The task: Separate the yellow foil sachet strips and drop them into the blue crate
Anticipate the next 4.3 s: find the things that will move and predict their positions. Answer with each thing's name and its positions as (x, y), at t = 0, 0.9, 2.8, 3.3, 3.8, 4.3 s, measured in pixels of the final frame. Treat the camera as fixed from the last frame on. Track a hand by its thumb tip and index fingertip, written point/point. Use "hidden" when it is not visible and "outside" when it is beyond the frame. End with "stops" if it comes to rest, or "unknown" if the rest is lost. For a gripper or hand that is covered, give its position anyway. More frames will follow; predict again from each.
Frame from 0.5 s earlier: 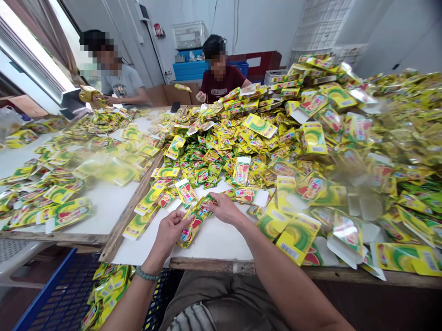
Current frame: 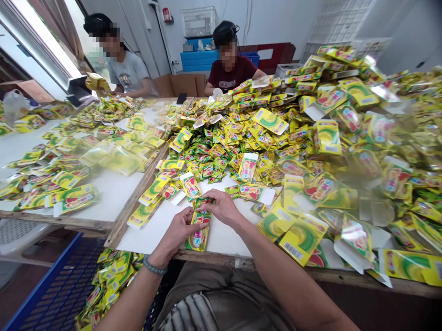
yellow watermelon-print carton: (191, 186) (191, 186) (191, 186) (191, 195) (189, 214) (189, 214)
small yellow-green foil sachet: hidden hidden hidden hidden (210, 188) (200, 184)
left hand: (209, 224)/(204, 213) (214, 228)/(207, 210) (141, 160)/(120, 146) (202, 182)/(201, 172) (211, 195)/(211, 188) (208, 184)/(200, 181)
right hand: (199, 205)/(199, 201) (197, 203)/(205, 203) (221, 187)/(218, 183) (218, 189)/(215, 185) (216, 197)/(216, 187) (221, 181)/(222, 180)

